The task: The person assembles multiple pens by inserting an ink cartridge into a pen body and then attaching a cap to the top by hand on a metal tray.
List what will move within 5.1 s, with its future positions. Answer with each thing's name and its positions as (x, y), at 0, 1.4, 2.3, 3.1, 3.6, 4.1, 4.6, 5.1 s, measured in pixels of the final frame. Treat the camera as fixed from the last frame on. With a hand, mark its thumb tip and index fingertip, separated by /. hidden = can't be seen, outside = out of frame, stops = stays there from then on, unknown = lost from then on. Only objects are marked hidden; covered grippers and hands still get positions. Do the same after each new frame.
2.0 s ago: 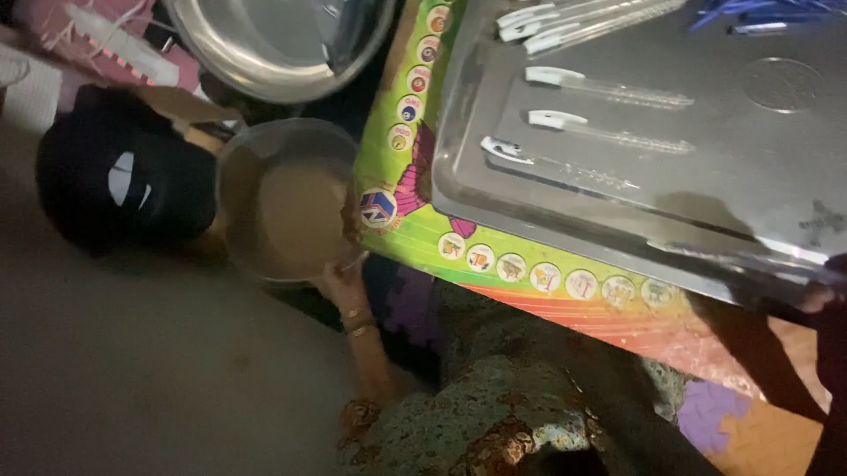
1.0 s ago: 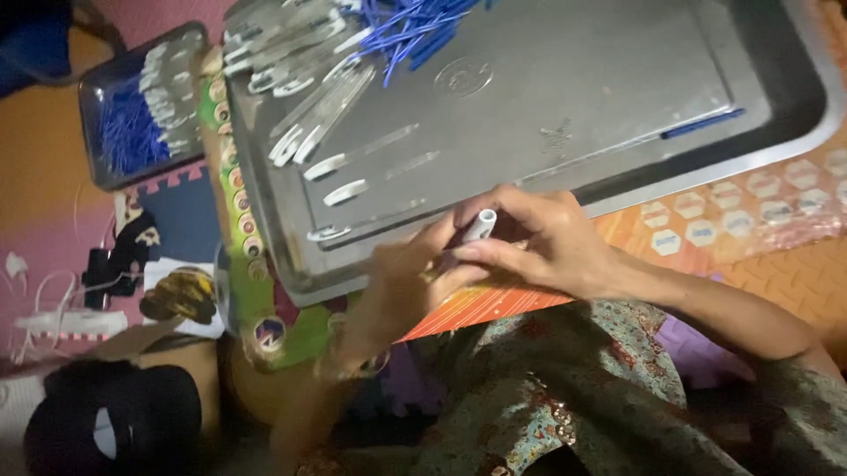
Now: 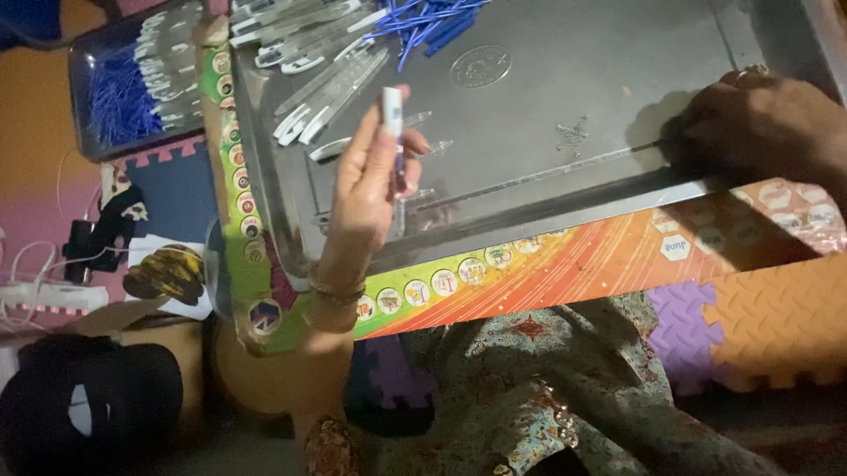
clear pen body with white clip: (394, 139) (426, 183) (433, 188) (317, 163) (208, 292) hidden hidden hidden
short blue pen cap: hidden (504, 125) (499, 143) hidden hidden hidden hidden hidden
left hand: (387, 133)/(403, 92) (457, 186)/(464, 142) (464, 190)/(463, 153) (305, 194)/(323, 213) (207, 280)/(203, 276) (149, 249)/(123, 237) (450, 44)/(440, 35) (470, 107)/(476, 83)
right hand: (699, 142)/(695, 122) (510, 111)/(539, 102) (493, 147)/(495, 133) (529, 139)/(537, 65) (629, 113)/(615, 106) (619, 141)/(618, 128) (610, 136)/(603, 129) (504, 27)/(498, 21)

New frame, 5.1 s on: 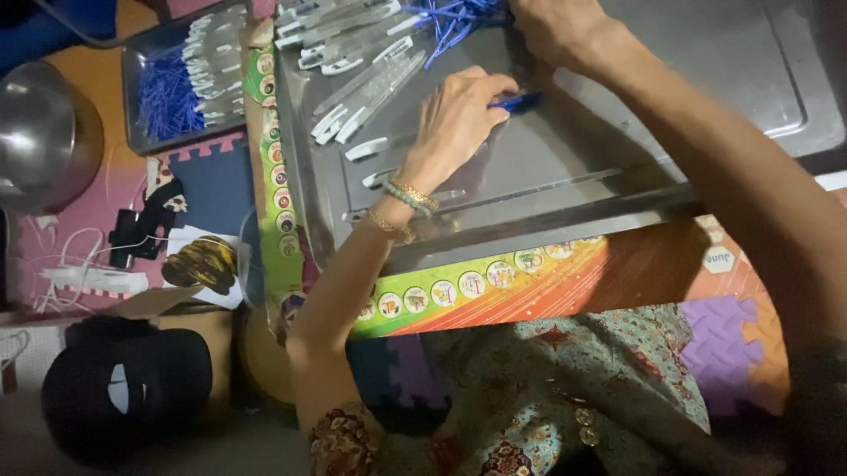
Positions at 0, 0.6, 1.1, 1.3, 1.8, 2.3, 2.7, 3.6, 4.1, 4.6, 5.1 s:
clear pen body with white clip: (386, 143) (386, 143) (386, 143) (386, 143) (386, 143) (386, 143) (386, 143) (442, 92) (501, 121) (460, 151) (457, 138)
short blue pen cap: (510, 97) (482, 34) stops
thin blue ink cartridge: hidden (718, 50) (778, 86) (775, 90) (743, 98) (752, 96) (704, 112) (700, 130) (674, 155) (572, 89) hidden
small metal spring: hidden hidden hidden hidden (595, 139) (585, 131) (601, 137) (573, 147) hidden hidden hidden
left hand: (503, 112)/(510, 88) (594, 158)/(594, 147) (573, 146)/(599, 138) (558, 151)/(589, 134) (575, 142)/(587, 132) (576, 143)/(592, 122) (586, 152)/(601, 127) (420, 80)/(422, 52) (467, 115)/(472, 102) (491, 149)/(485, 109) (478, 140)/(468, 87)
right hand: (540, 31)/(535, 25) (691, 83)/(714, 70) (700, 119)/(703, 121) (700, 115)/(687, 131) (666, 121)/(671, 117) (660, 112)/(670, 112) (628, 134)/(627, 131) (609, 142)/(614, 135) (579, 152)/(586, 140) (495, 136)/(498, 117) (519, 113)/(516, 94)

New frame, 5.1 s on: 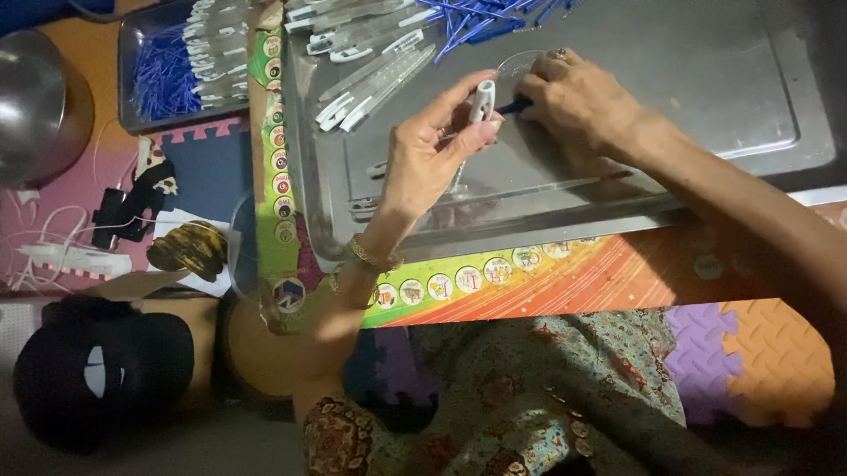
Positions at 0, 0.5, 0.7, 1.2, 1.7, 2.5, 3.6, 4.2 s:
clear pen body with white clip: (474, 126) (477, 138) (485, 140) (490, 155) (490, 164) (488, 170) (497, 164) (500, 168)
short blue pen cap: (516, 106) (530, 132) (552, 128) (582, 118) (569, 138) (558, 143) (551, 137) hidden
left hand: (491, 131)/(486, 78) (514, 147)/(510, 124) (520, 149)/(521, 133) (519, 160)/(540, 123) (517, 174)/(539, 137) (514, 180)/(534, 139) (523, 184)/(529, 143) (526, 187)/(529, 148)
right hand: (528, 112)/(526, 93) (554, 136)/(555, 115) (567, 131)/(571, 109) (612, 100)/(619, 86) (589, 131)/(590, 112) (580, 141)/(591, 124) (550, 146)/(545, 135) (555, 144)/(562, 143)

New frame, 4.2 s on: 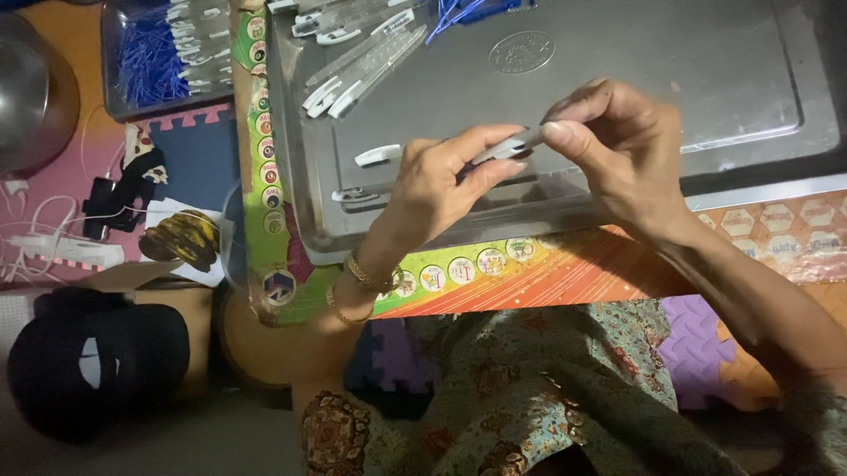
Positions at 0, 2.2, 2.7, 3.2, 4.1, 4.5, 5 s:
clear pen body with white clip: (490, 156) (202, 248) hidden hidden hidden hidden hidden
short blue pen cap: hidden hidden hidden (496, 33) (521, 74) (494, 66) (494, 66)
thin blue ink cartridge: hidden hidden hidden hidden (665, 39) (696, 55) (731, 45)
left hand: (517, 175)/(521, 134) (210, 262)/(204, 241) (208, 174)/(189, 155) (455, 23)/(453, 33) (526, 85)/(525, 64) (596, 178)/(594, 164) (567, 142)/(574, 122)

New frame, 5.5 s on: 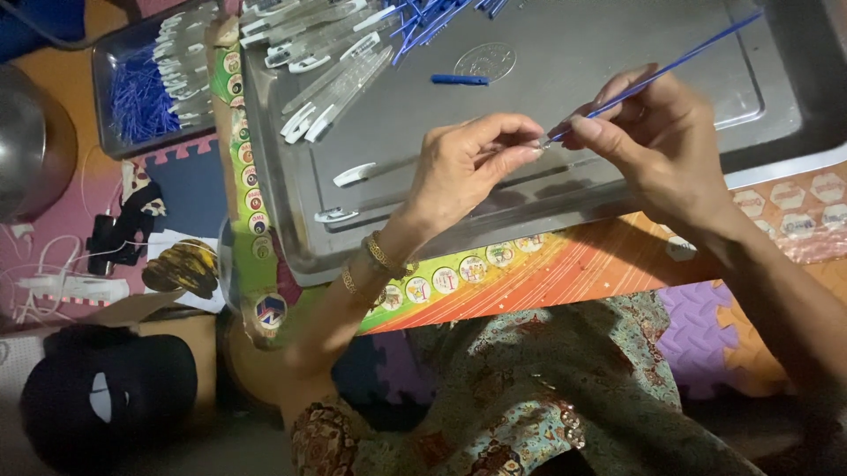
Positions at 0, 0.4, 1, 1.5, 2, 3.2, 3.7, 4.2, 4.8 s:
clear pen body with white clip: (381, 167) (381, 167) (381, 167) (391, 114) (430, 126) (390, 116) (367, 116) (400, 137) (422, 154)
short blue pen cap: (459, 79) (459, 79) (459, 79) (459, 79) (459, 79) (466, 58) (435, 78) (461, 72) (500, 83)
thin blue ink cartridge: (655, 75) (664, 78) (620, 133) (608, 152) (590, 170) hidden hidden hidden hidden
small metal spring: (541, 141) (542, 143) (531, 161) (512, 159) hidden hidden hidden hidden hidden
left hand: (536, 157)/(540, 131) (532, 157)/(534, 129) (493, 158)/(492, 126) (391, 114)/(392, 82) (411, 120)/(414, 107) (415, 122)/(416, 74) (386, 117)/(395, 84) (421, 137)/(419, 99) (446, 160)/(453, 112)
right hand: (576, 128)/(591, 112) (579, 126)/(601, 109) (579, 148)/(564, 140) (560, 163)/(547, 155) (536, 175)/(531, 163) (483, 69)/(465, 61) (438, 95)/(452, 73) (451, 89)/(453, 88) (494, 88)/(486, 93)

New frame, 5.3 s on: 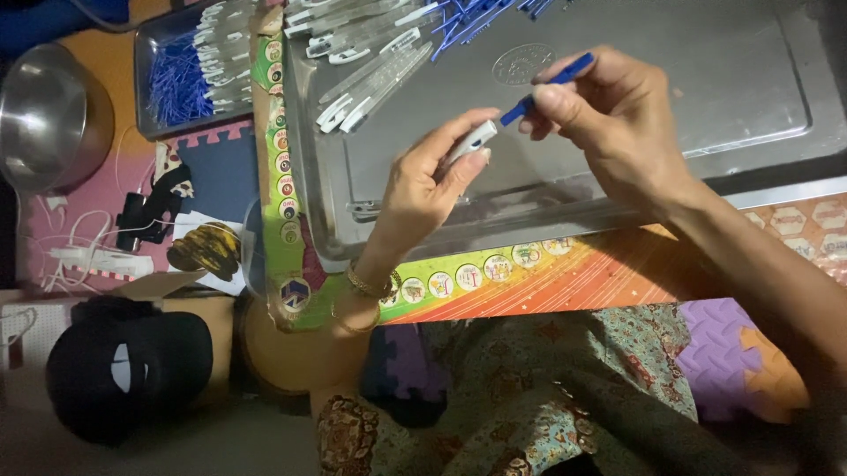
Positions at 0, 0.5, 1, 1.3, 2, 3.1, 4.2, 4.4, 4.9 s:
clear pen body with white clip: (458, 152) (454, 150) (455, 154) (472, 160) (480, 173) (487, 170) (488, 170) (485, 175) (485, 159)
short blue pen cap: (545, 89) (527, 126) (527, 144) (528, 139) (559, 130) (554, 127) hidden hidden hidden
left hand: (485, 161)/(495, 122) (488, 149)/(495, 136) (496, 154)/(495, 141) (499, 166)/(503, 130) (509, 177)/(518, 144) (510, 180)/(512, 141) (516, 184)/(512, 144) (508, 185)/(519, 184) (496, 177)/(502, 136)
right hand: (535, 105)/(534, 95) (531, 134)/(521, 113) (530, 153)/(527, 136) (540, 155)/(532, 116) (549, 147)/(550, 115) (529, 143)/(566, 107) (526, 153)/(533, 143) (529, 154)/(517, 144) (532, 150)/(529, 130)

